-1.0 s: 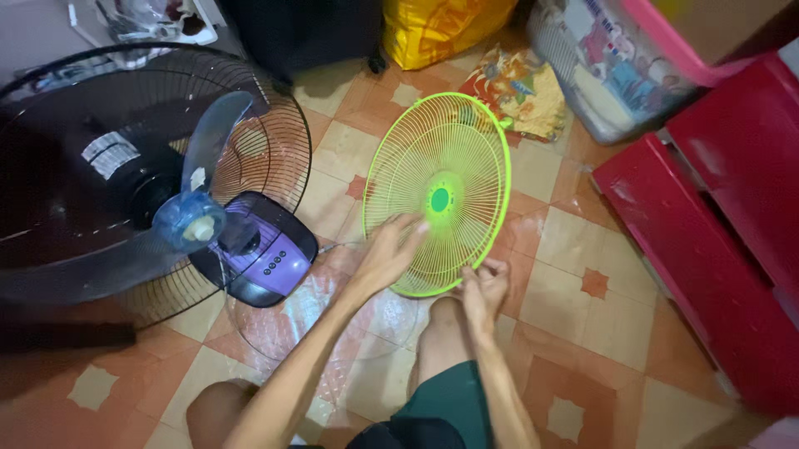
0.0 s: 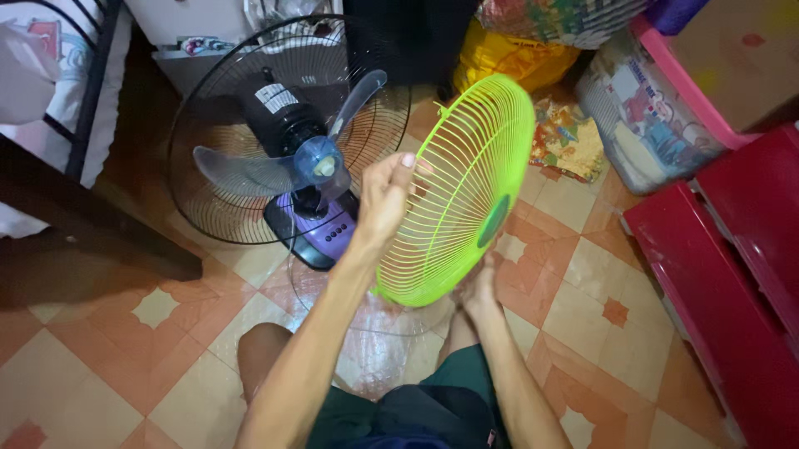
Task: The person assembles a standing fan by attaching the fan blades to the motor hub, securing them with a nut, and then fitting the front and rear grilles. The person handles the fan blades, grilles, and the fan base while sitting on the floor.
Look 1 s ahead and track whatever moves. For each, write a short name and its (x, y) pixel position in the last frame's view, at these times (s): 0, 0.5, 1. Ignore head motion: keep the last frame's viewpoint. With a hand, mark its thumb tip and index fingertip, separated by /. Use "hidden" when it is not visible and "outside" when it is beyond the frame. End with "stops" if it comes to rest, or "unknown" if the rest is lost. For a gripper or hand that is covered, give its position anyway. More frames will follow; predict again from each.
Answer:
lime green fan grille: (458, 193) (452, 156) (444, 160)
left hand: (412, 160)/(429, 175) (351, 120)/(372, 140) (299, 175)/(289, 171)
right hand: (492, 254)/(464, 258) (512, 240)/(471, 238) (568, 205)/(554, 190)

